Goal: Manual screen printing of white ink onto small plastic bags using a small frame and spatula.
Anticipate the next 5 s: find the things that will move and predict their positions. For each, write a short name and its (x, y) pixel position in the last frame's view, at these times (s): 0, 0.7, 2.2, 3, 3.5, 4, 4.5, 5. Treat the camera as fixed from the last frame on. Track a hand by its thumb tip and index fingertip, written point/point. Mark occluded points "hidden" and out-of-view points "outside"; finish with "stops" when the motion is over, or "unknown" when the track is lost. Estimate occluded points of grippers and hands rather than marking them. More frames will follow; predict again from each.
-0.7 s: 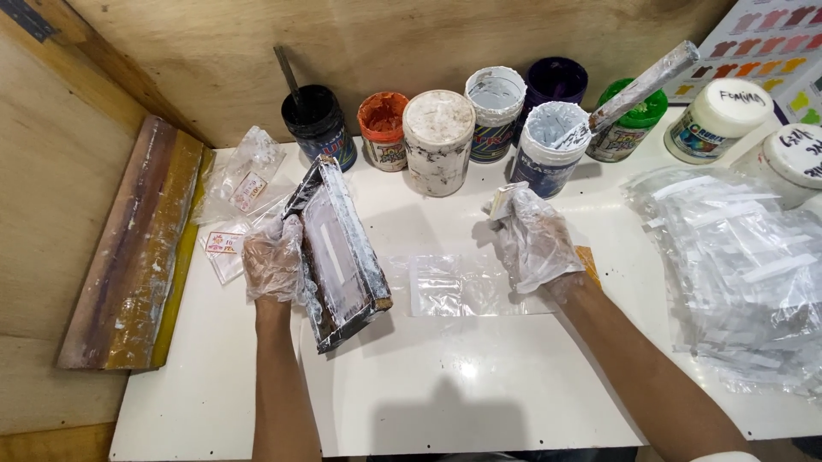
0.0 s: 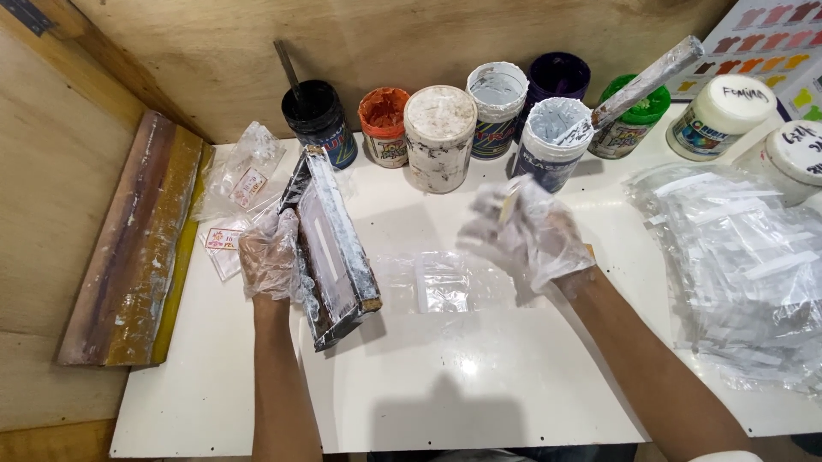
small black screen printing frame: (329, 249) (332, 248) (468, 280) (473, 285) stops
small flat ink spatula: (507, 205) (423, 261) (511, 211) (491, 228) (479, 236) (474, 236) (457, 238) (470, 237)
left hand: (288, 220)/(282, 219) (297, 227)/(286, 225) (414, 242)/(406, 230) (434, 266)/(423, 254) (429, 258)/(424, 243) (423, 266)/(423, 249) (429, 257)/(427, 248) (433, 250)/(425, 250)
right hand: (515, 186)/(483, 195) (431, 238)/(428, 257) (517, 194)/(509, 198) (494, 214)/(491, 218) (481, 226)/(485, 219) (481, 231)/(484, 229) (469, 234)/(476, 231) (465, 240)/(475, 247)

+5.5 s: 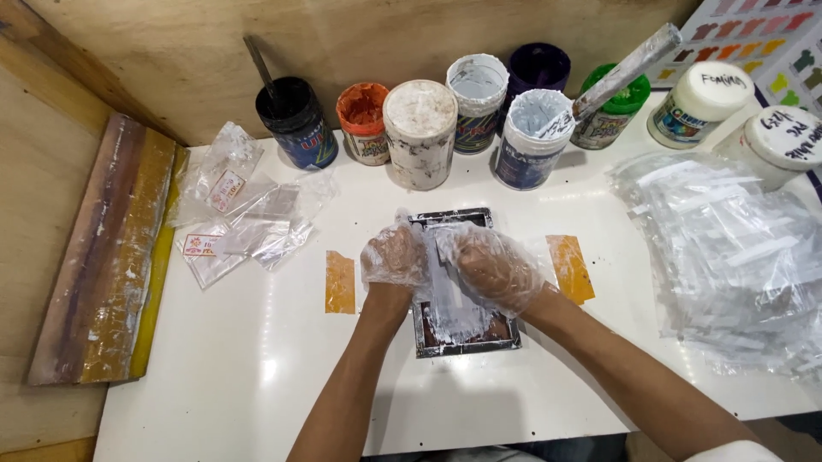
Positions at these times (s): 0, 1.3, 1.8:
small flat ink spatula: (446, 248) (466, 276) (445, 242)
right hand: (458, 269)/(460, 281) (461, 253)/(458, 262) (458, 245)/(462, 257)

